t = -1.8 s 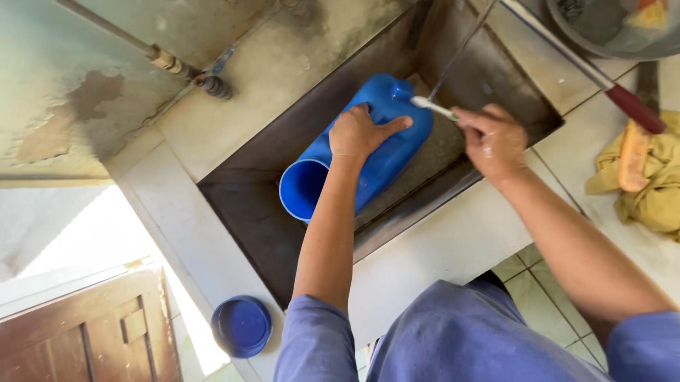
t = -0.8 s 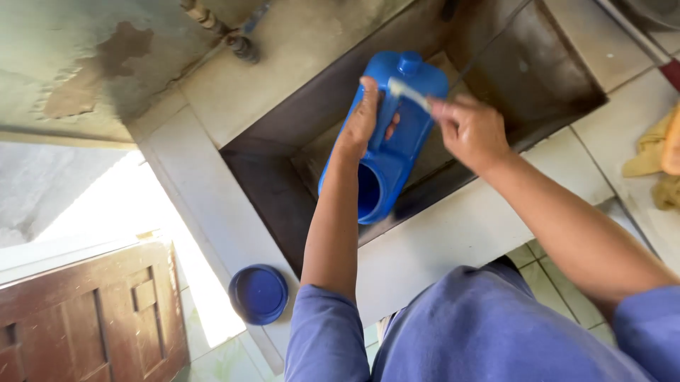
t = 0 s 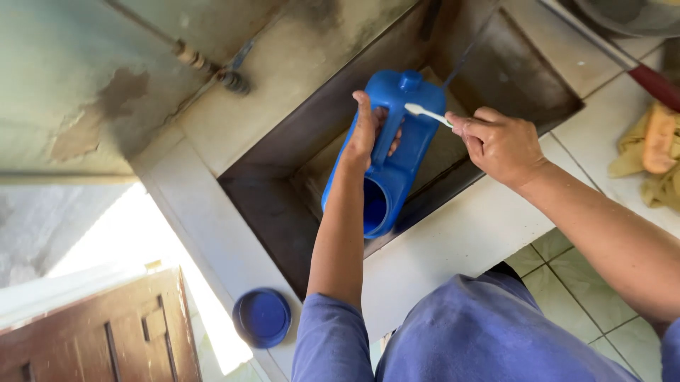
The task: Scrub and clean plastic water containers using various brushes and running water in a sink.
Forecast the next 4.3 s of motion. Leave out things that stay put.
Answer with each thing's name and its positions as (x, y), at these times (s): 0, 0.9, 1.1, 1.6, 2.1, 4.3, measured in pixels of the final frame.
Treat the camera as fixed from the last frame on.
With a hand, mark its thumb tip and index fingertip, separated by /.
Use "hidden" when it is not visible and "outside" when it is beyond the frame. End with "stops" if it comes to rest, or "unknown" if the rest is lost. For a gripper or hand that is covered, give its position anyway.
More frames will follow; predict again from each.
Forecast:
blue plastic water container: (387, 152) (378, 130) (383, 129) (378, 129) (363, 119) (385, 116)
white and green toothbrush: (438, 118) (463, 109) (407, 102) (393, 136) (378, 115) hidden
left hand: (356, 94)/(399, 122) (387, 150)/(361, 130) (381, 159)/(360, 135) (384, 141)/(359, 130) (356, 104)/(343, 113) (365, 90)/(351, 98)
right hand: (465, 126)/(450, 116) (500, 128)/(491, 123) (421, 136)/(408, 122) (421, 148)/(409, 133) (401, 123)/(390, 107) unknown

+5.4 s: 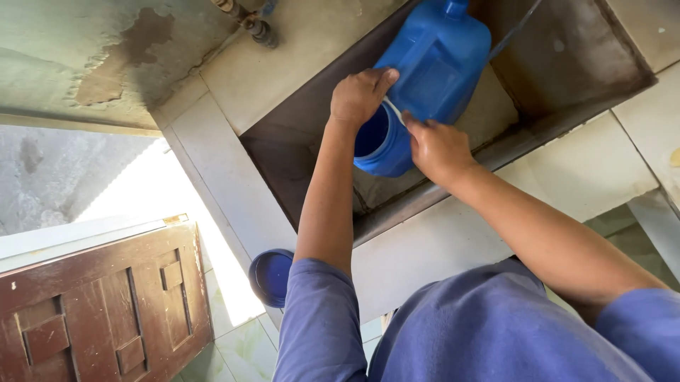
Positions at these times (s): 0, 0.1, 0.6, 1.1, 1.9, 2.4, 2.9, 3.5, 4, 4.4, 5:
blue plastic water container: (422, 85) (423, 84) (424, 79) (429, 81) (437, 95) (430, 100) (431, 104) (430, 95) (439, 87) (436, 80) (440, 86)
white and green toothbrush: (398, 114) (399, 114) (407, 165) (395, 136) (511, 101) (473, 109) (464, 102) (493, 92) (514, 93) (518, 107) (503, 90)
left hand: (398, 71)/(393, 74) (397, 69)/(390, 75) (407, 45)/(389, 70) (413, 41)/(391, 70) (428, 79)/(414, 65) (446, 63)/(441, 44) (450, 71)/(444, 57) (462, 70)/(459, 57) (479, 65)/(484, 59) (478, 60)/(482, 53) (476, 55)/(478, 40)
right hand: (419, 143)/(408, 120) (415, 144)/(406, 121) (427, 183)/(420, 155) (428, 147)/(405, 135) (525, 117)/(514, 105) (505, 117)/(487, 105) (494, 116)/(492, 113) (506, 105)/(514, 104) (527, 110)/(529, 95) (531, 134)/(534, 100) (532, 116)/(512, 102)

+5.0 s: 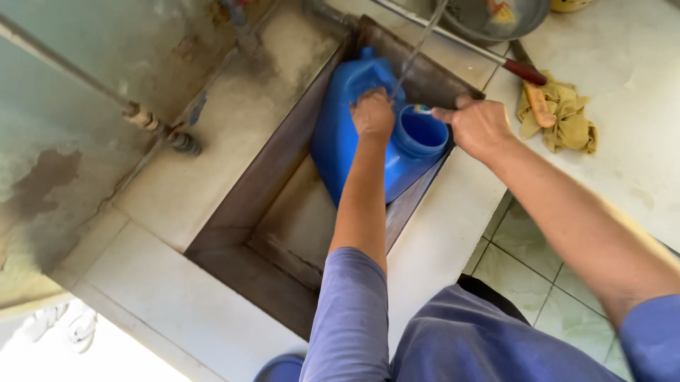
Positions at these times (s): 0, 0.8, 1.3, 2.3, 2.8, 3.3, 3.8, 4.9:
blue plastic water container: (372, 129) (407, 99) (464, 114) (375, 163) (360, 146) (360, 155) stops
white and green toothbrush: (430, 110) (473, 123) (556, 46) (490, 43) (411, 81) (381, 86) (389, 80) (364, 86)
left hand: (392, 99)/(386, 90) (383, 122)/(404, 108) (415, 107)/(466, 74) (355, 152)/(357, 120) (354, 140)/(348, 119) (362, 134)/(359, 126) (366, 131)/(361, 126) (358, 137)/(342, 123)
right hand: (461, 119)/(439, 117) (514, 111)/(483, 115) (600, 52)/(589, 34) (511, 35)/(507, 26) (429, 79)/(431, 84) (395, 71)/(400, 72) (420, 69)/(423, 73) (382, 86)/(374, 82)

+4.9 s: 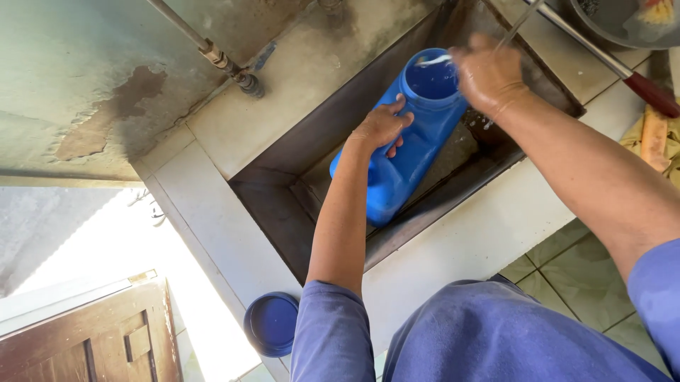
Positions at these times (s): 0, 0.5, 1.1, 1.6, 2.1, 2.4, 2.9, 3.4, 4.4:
blue plastic water container: (409, 136) (405, 132) (418, 141) (414, 149) (404, 137) (401, 125) (400, 127) (398, 130) (396, 134)
white and green toothbrush: (441, 59) (445, 63) (485, 90) (491, 139) (472, 154) (459, 162) (442, 146) (448, 159) (471, 153)
left hand: (412, 116)/(403, 94) (411, 111)/(397, 90) (441, 129)/(423, 106) (442, 152)/(436, 123) (417, 167)/(411, 140) (421, 173)/(397, 161) (422, 177)/(396, 165) (421, 178)/(395, 167) (420, 174)/(392, 170)
right hand: (461, 65)/(454, 58) (461, 68)/(460, 57) (498, 97)/(495, 92) (506, 133)/(498, 132) (493, 145)/(484, 145) (481, 159)/(484, 167) (459, 145)/(458, 152) (469, 150)/(465, 155) (482, 149)/(485, 154)

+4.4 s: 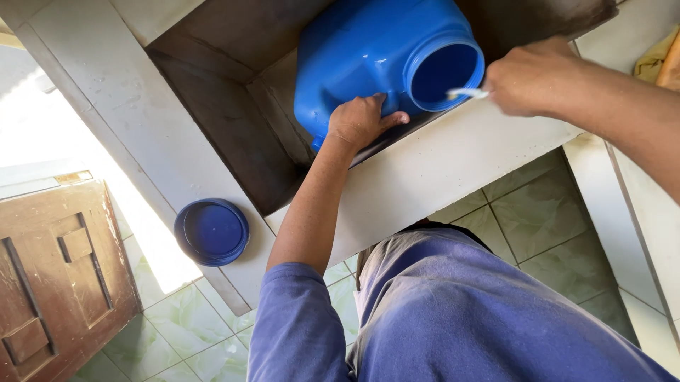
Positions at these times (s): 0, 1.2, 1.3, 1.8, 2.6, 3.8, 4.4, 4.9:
blue plastic water container: (382, 64) (363, 73) (362, 73) (373, 56) (377, 46) (376, 53) (375, 51) (378, 62)
white and green toothbrush: (475, 93) (441, 81) (441, 98) (440, 71) (426, 21) (417, 24) outside outside
left hand: (410, 118)/(377, 111) (412, 119)/(382, 114) (411, 117)/(381, 111) (413, 52)/(385, 66) (403, 47)/(370, 5) (400, 43)/outside (400, 42)/outside (405, 49)/(375, 1)
right hand: (490, 89)/(492, 95) (454, 99)/(453, 98) (460, 102)/(455, 102) (465, 100)/(452, 77) (459, 46)/(441, 24) (444, 48)/(434, 26) (533, 12)/outside outside

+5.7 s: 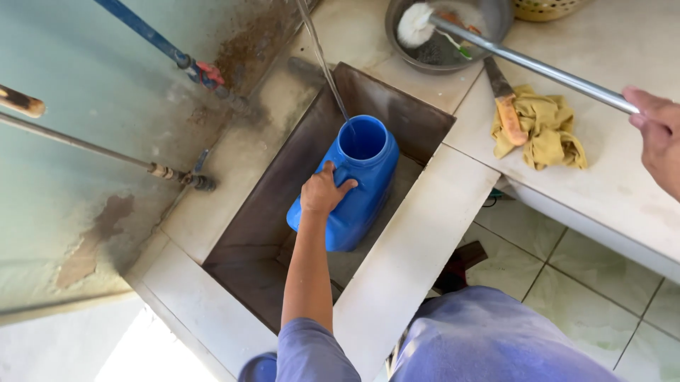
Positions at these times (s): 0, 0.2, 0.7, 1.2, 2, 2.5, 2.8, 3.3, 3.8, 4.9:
blue plastic water container: (348, 183) (341, 184) (345, 190) (338, 179) (310, 170) (315, 142) (327, 150) (338, 180) (335, 190) (343, 190)
long metal bottle brush with red grip and white head: (537, 67) (526, 62) (475, 192) (369, 208) (387, 238) (383, 185) (385, 199) (288, 216) (303, 173) (282, 172)
left hand: (359, 183)/(331, 167) (351, 188)/(325, 168) (348, 190)/(333, 167) (349, 186)/(331, 168) (328, 173)/(311, 170) (333, 149)/(312, 143) (343, 160)/(320, 145) (344, 201)/(332, 189) (344, 211)/(334, 210) (347, 207)/(336, 204)
right hand: (641, 122)/(642, 118) (614, 120)/(609, 106) (587, 230)/(576, 214) (450, 213)/(435, 178) (360, 236)/(362, 233) (350, 180)/(349, 177) (366, 186)/(364, 157) (285, 207)/(304, 197) (371, 134)/(371, 164) (356, 176)/(353, 161)

